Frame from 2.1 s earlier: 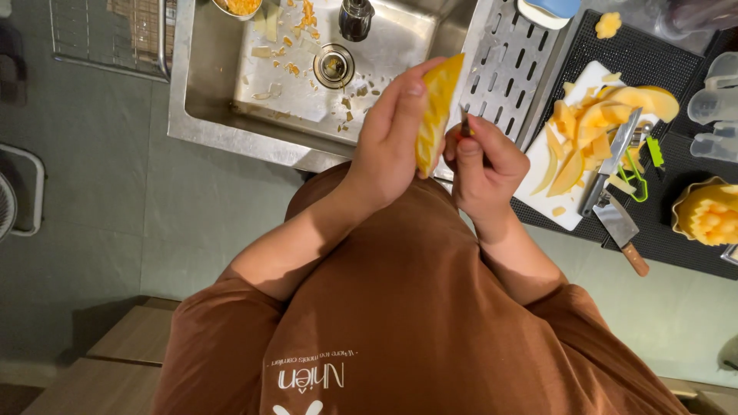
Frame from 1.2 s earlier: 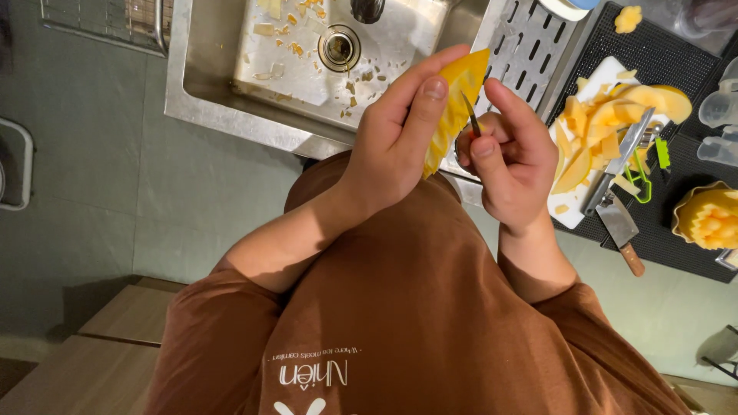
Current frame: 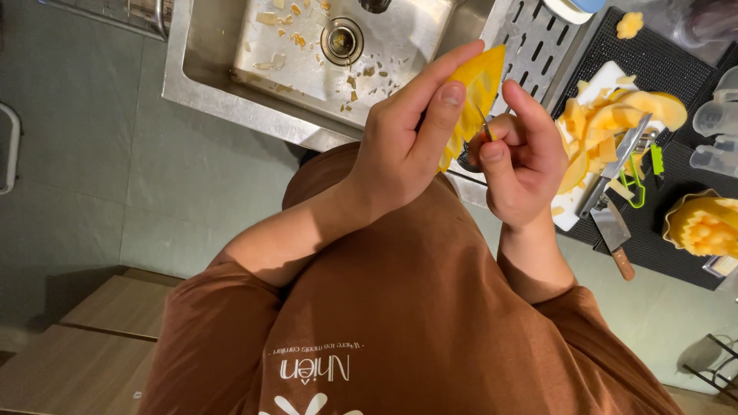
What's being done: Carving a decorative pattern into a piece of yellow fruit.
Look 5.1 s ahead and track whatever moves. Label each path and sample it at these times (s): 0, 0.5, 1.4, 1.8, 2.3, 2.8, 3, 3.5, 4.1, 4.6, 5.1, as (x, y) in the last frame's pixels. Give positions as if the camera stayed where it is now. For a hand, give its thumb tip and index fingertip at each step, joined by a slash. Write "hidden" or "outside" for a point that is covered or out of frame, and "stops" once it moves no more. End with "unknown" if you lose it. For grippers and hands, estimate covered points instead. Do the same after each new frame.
leaf-shaped yellow fruit piece: (475, 101) (475, 104) (476, 105) (465, 96) (465, 95) (469, 98) (470, 99) (462, 99) (466, 100) (464, 109) (447, 93)
small red-handled carving knife: (488, 131) (487, 136) (485, 133) (480, 131) (471, 142) (478, 136) (479, 133) (470, 127) (475, 129) (488, 130) (485, 123)
left hand: (455, 96)/(475, 52) (453, 96)/(477, 53) (452, 99)/(474, 54) (439, 90)/(465, 45) (442, 90)/(463, 46) (445, 93)/(466, 50) (446, 93)/(467, 48) (440, 91)/(461, 47) (445, 92)/(467, 50) (445, 88)/(481, 58) (432, 97)/(434, 42)
right hand: (489, 144)/(510, 90) (489, 149)/(511, 94) (483, 144)/(509, 91) (479, 142)/(500, 90) (466, 153)/(487, 99) (474, 146)/(498, 94) (472, 142)/(501, 91) (470, 137)/(480, 107) (471, 140)/(479, 109) (480, 145)/(491, 119) (496, 133)/(505, 74)

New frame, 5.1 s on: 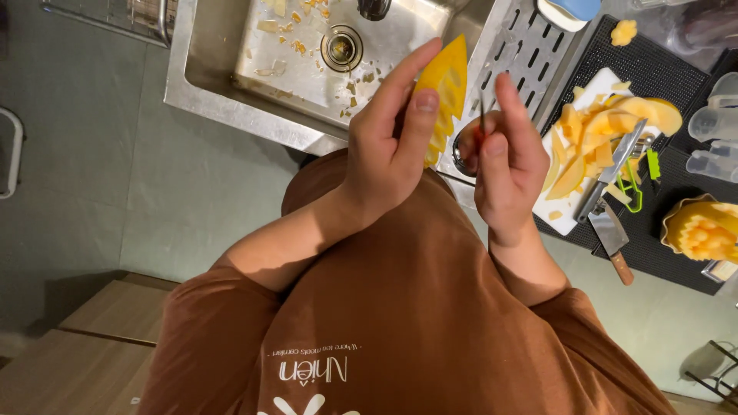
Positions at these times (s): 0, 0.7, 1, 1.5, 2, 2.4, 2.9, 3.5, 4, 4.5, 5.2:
leaf-shaped yellow fruit piece: (445, 98) (458, 106) (464, 111) (470, 119) stops
small red-handled carving knife: (482, 128) (466, 136) (472, 137) (481, 138) (489, 139) (493, 141) (494, 144) (484, 141) (487, 143) stops
left hand: (430, 102)/(432, 49) (439, 106)/(455, 62) (445, 113)/(462, 68) (454, 124)/(468, 77) (461, 132)/(469, 64) (468, 140)/(459, 66) (471, 143)/(467, 70) (458, 133)/(462, 66) (460, 136)/(466, 70) (466, 138)/(474, 74) (464, 136)/(474, 69)
right hand: (493, 138)/(501, 81) (462, 147)/(473, 112) (466, 148)/(487, 115) (479, 144)/(498, 120) (491, 156)/(498, 113) (486, 153)/(496, 119) (487, 152)/(494, 128) (480, 149)/(485, 124) (488, 155)/(497, 121) (497, 156)/(503, 122) (490, 159)/(500, 123)

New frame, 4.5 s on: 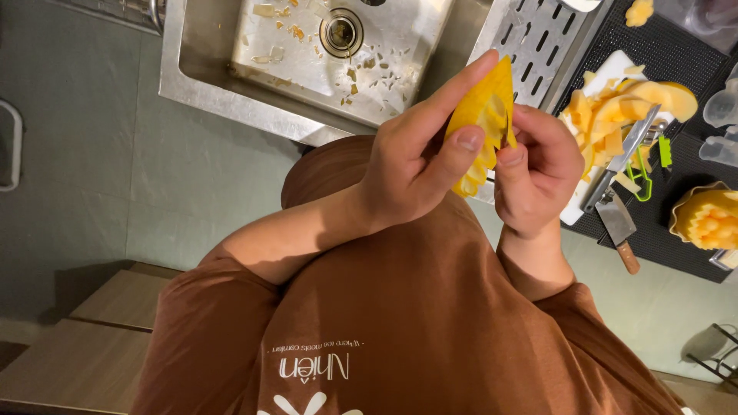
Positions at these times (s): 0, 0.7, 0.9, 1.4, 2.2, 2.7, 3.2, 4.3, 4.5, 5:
leaf-shaped yellow fruit piece: (482, 119) (480, 117) (483, 120) (484, 120) (476, 118) (479, 122) (478, 121) (467, 109) (467, 109) (474, 115)
small red-handled carving knife: (504, 141) (499, 141) (502, 141) (502, 138) (498, 140) (496, 138) (493, 137) (479, 143) (486, 139) (487, 133)
left hand: (474, 134)/(483, 66) (472, 132)/(484, 60) (477, 137)/(487, 65) (480, 139)/(488, 66) (459, 123)/(491, 65) (462, 128)/(492, 72) (460, 129)/(489, 70) (453, 117)/(470, 55) (450, 115)/(469, 55) (460, 124)/(474, 61)
right hand: (507, 151)/(513, 115) (499, 154)/(510, 116) (502, 148)/(519, 117) (503, 143)/(517, 112) (512, 152)/(506, 112) (501, 150)/(505, 112) (497, 149)/(502, 112) (483, 154)/(487, 115) (493, 149)/(495, 112) (489, 143)/(500, 106)

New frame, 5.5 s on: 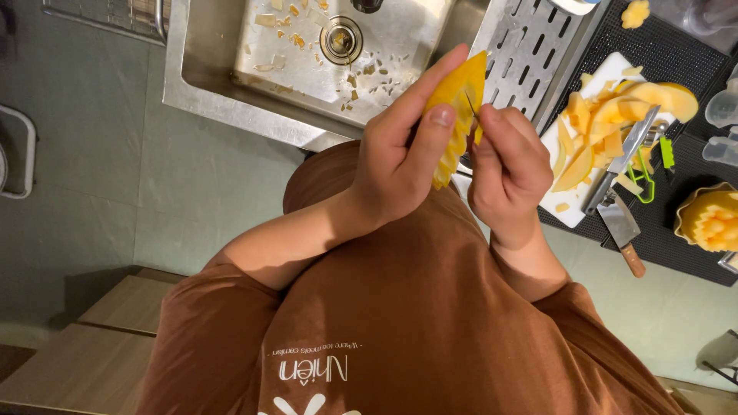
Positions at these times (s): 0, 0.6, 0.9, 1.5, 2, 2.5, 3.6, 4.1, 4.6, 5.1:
leaf-shaped yellow fruit piece: (459, 111) (444, 93) (448, 94) (456, 105) (460, 108) (464, 111) (465, 110) (431, 83) (446, 102) (455, 112)
small red-handled carving knife: (475, 119) (506, 100) (507, 100) (478, 131) (478, 132) (481, 132) (486, 131) (505, 111) (481, 126) (476, 131)
left hand: (445, 120)/(458, 59) (440, 116)/(432, 50) (447, 118)/(434, 53) (439, 115)/(450, 55) (441, 117)/(460, 59) (447, 120)/(463, 61) (454, 124)/(463, 60) (424, 104)/(412, 39) (435, 120)/(434, 57) (439, 126)/(449, 66)
right hand: (475, 135)/(476, 111) (509, 113)/(501, 72) (508, 115)/(509, 73) (476, 144)/(488, 101) (477, 144)/(487, 102) (478, 142)/(490, 94) (497, 143)/(505, 90) (479, 118)/(471, 104) (485, 135)/(485, 86) (472, 143)/(476, 109)

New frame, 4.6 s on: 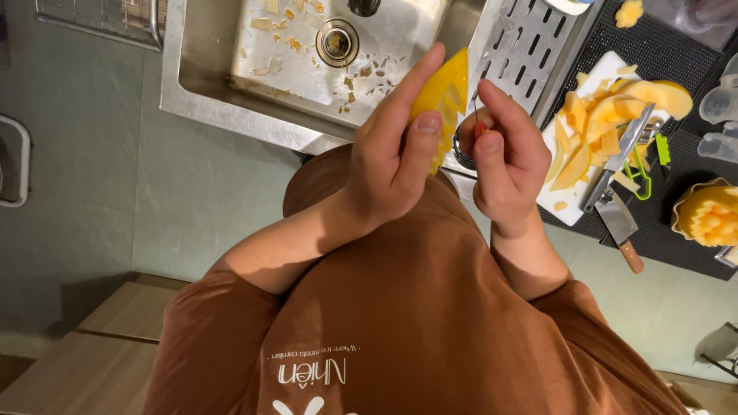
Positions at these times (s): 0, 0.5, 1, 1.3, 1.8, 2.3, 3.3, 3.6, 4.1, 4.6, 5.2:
leaf-shaped yellow fruit piece: (444, 104) (453, 114) (463, 116) (467, 120) (470, 120) (475, 121) (473, 125) (474, 125) (470, 125) (469, 121) (464, 120)
small red-handled carving knife: (479, 127) (473, 132) (480, 133) (484, 131) (491, 129) (496, 130) (494, 121) (495, 120) (487, 119) (486, 121) (486, 109)
left hand: (433, 121)/(431, 59) (437, 128)/(447, 68) (446, 129)/(464, 72) (449, 132)/(466, 75) (453, 133)/(468, 78) (457, 138)/(476, 84) (456, 144)/(474, 87) (459, 145)/(475, 89) (455, 143)/(473, 87) (455, 140)/(466, 83) (449, 132)/(465, 80)
right hand: (482, 136)/(482, 88) (469, 144)/(473, 110) (473, 140)/(486, 110) (485, 139)/(505, 109) (487, 137)/(506, 101) (496, 134)/(510, 102) (492, 132)/(509, 99) (492, 130)/(506, 97) (486, 129)/(505, 94) (481, 123)/(492, 86) (479, 120)/(494, 80)

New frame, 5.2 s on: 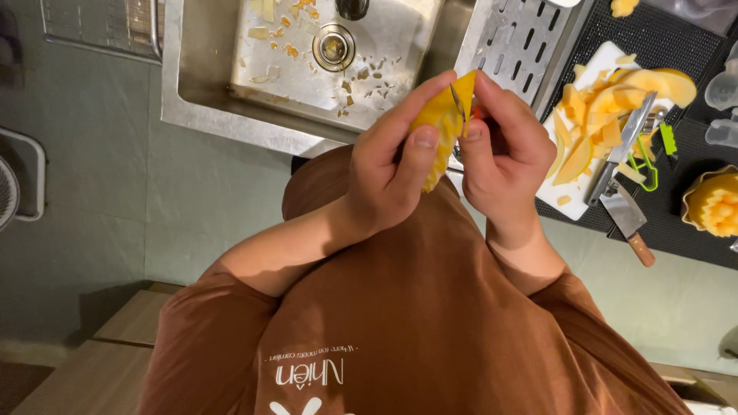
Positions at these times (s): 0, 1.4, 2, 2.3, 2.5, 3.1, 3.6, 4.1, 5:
leaf-shaped yellow fruit piece: (444, 123) (465, 131) (462, 139) (458, 137) (445, 131) (445, 127) (433, 120) (467, 117) (452, 100)
small red-handled carving knife: (468, 111) (494, 110) (491, 111) (490, 103) (480, 96) (501, 98) (501, 91) (523, 144) (477, 169)
left hand: (430, 136)/(442, 84) (451, 137)/(475, 93) (448, 145)/(474, 103) (441, 139)/(469, 98) (430, 133)/(456, 90) (434, 123)/(456, 95) (423, 159)/(444, 90) (454, 127)/(474, 70) (431, 148)/(466, 79)
right hand: (462, 122)/(474, 81) (486, 124)/(504, 82) (486, 124)/(504, 87) (484, 118)/(497, 81) (482, 110)/(484, 84) (478, 102)/(462, 86) (481, 86)/(474, 65) (494, 142)/(494, 135) (483, 150)/(477, 133)

